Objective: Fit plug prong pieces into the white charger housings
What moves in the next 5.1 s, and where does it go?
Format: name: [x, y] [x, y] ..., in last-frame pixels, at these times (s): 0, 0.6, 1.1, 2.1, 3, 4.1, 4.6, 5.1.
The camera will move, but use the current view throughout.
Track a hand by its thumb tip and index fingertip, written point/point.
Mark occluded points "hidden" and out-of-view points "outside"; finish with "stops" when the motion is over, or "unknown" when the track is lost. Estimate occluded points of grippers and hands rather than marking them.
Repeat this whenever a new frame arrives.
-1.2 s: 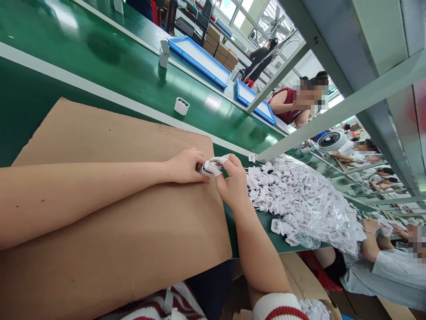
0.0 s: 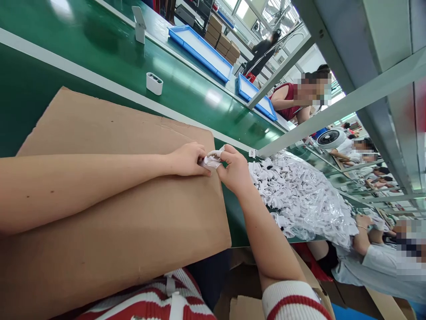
white charger housing: [154, 84] [154, 84] [154, 84] [157, 89] [168, 183] [173, 183] [184, 130] [181, 87]
white plug prong piece: [212, 161] [223, 161] [220, 163] [241, 156] [176, 181] [180, 179] [183, 120] [181, 79]
left hand: [212, 174]/[202, 169] [212, 174]/[205, 169] [212, 175]/[205, 169] [170, 124]/[171, 111] [185, 189]/[174, 183] [183, 187]/[174, 183] [188, 141]/[176, 131] [196, 92]/[182, 88]
right hand: [220, 164]/[218, 168] [221, 165]/[219, 168] [217, 163]/[209, 160] [222, 163]/[225, 149] [185, 179]/[176, 169] [185, 178]/[176, 171] [236, 155]/[233, 144] [242, 167]/[238, 158]

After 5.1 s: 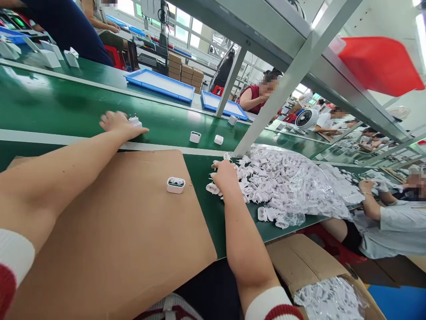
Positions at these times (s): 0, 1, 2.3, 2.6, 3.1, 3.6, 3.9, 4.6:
white charger housing: [135, 125] [33, 126] stops
white charger housing: [195, 137] [153, 203] [137, 200] [146, 134] outside stops
white charger housing: [219, 140] [219, 140] [219, 140] [219, 140] [172, 133] [150, 139] [149, 200] [146, 206]
white plug prong piece: [134, 119] [24, 115] stops
white plug prong piece: hidden hidden [128, 200] [145, 127] outside stops
white plug prong piece: hidden hidden hidden hidden [200, 162] [199, 164] [163, 185] [95, 206]
left hand: [152, 125]/[141, 125] [163, 206]/[161, 195] [161, 194]/[156, 190] [158, 138]/[148, 135] [175, 132]/[166, 124] [164, 146]/[151, 131] [164, 210]/[158, 197] [161, 217]/[157, 201]

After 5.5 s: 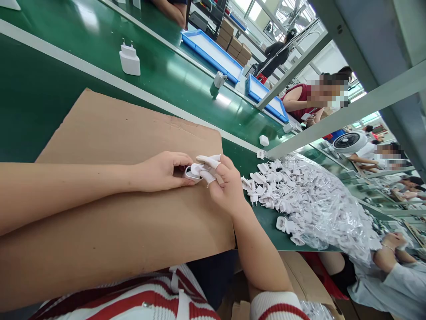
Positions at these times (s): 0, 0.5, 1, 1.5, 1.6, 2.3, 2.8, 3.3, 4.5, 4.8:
white charger housing: [192, 173] [189, 174] [197, 177] [204, 126] [204, 119] [207, 84] stops
white charger housing: [264, 140] [264, 140] [264, 140] [264, 140] [264, 140] [264, 140] [256, 119] [238, 167] [187, 173] [187, 174]
white plug prong piece: [197, 169] [192, 173] [205, 175] [207, 116] [208, 110] [211, 73] stops
white plug prong piece: hidden hidden hidden hidden hidden [249, 158] [248, 149] [232, 151] [193, 170] [193, 170]
right hand: [207, 172]/[197, 158] [207, 176]/[192, 171] [206, 178]/[200, 178] [238, 155]/[242, 144] [250, 157]/[257, 152] [255, 165]/[248, 155] [251, 155]/[249, 149] [241, 154]/[239, 144] [204, 177]/[193, 167] [208, 177]/[194, 172]

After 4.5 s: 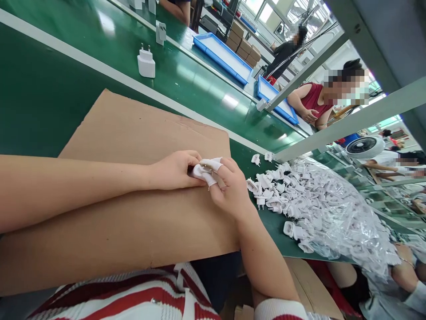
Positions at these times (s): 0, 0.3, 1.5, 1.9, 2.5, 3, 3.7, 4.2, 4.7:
white charger housing: [198, 172] [198, 172] hidden hidden hidden [84, 28] stops
white plug prong piece: [202, 169] [202, 169] hidden hidden hidden [188, 64] stops
white plug prong piece: hidden hidden hidden hidden [248, 156] [242, 162] [230, 158] [237, 155] [232, 158]
right hand: [212, 177]/[202, 166] [216, 177]/[202, 171] [254, 152]/[253, 146] unknown

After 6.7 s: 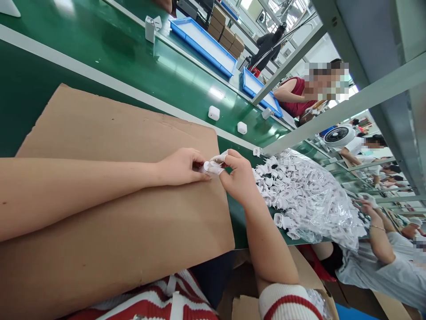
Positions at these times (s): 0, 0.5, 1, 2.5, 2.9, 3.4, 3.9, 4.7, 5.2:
white charger housing: [207, 169] [207, 170] [219, 178] [148, 48] stops
white charger housing: [214, 113] [214, 113] [214, 113] hidden [226, 166] [212, 166] [210, 168] [207, 171] [207, 174]
white plug prong piece: hidden hidden hidden [381, 225] [320, 195] hidden hidden hidden [215, 180]
right hand: [221, 170]/[212, 170] [226, 173]/[216, 174] [220, 172]/[217, 173] [220, 165]/[220, 160] [223, 165]/[220, 160] [221, 161]/[219, 154] [215, 168]/[217, 145] [216, 170]/[206, 157] [219, 171]/[210, 165]

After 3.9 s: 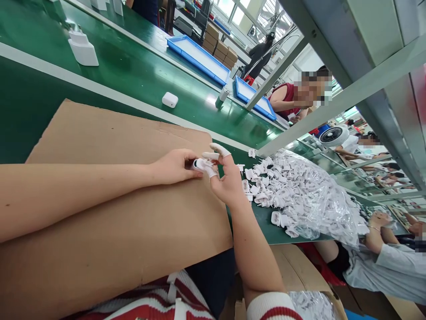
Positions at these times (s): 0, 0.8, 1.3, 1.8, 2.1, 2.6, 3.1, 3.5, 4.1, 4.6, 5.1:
white charger housing: [199, 164] [193, 167] [191, 169] [216, 174] [197, 108] [166, 72] stops
white charger housing: [170, 100] [170, 100] [170, 100] [170, 100] [170, 100] [144, 75] [105, 38] [195, 163] [191, 168] [194, 163] [191, 165]
white plug prong piece: hidden [195, 167] [194, 168] hidden [201, 99] [169, 56] stops
white plug prong piece: hidden hidden hidden hidden [238, 169] [229, 163] [216, 165] [219, 161] [214, 164] [212, 165] [209, 172]
left hand: [204, 175]/[204, 168] [203, 175]/[201, 171] [203, 176]/[200, 172] [205, 175]/[202, 169] [192, 122]/[189, 115] [130, 62]/[116, 47] [138, 77]/[129, 64] [200, 171]/[196, 160] [198, 180]/[198, 162] [196, 173]/[197, 153] [199, 177]/[200, 160]
right hand: [209, 168]/[210, 146] [211, 171]/[201, 159] [213, 172]/[204, 166] [206, 166]/[203, 156] [242, 167]/[246, 161] [236, 174]/[231, 164] [225, 169]/[218, 164] [220, 162]/[220, 155] [215, 162]/[216, 159] [210, 165]/[213, 159] [208, 171]/[209, 162]

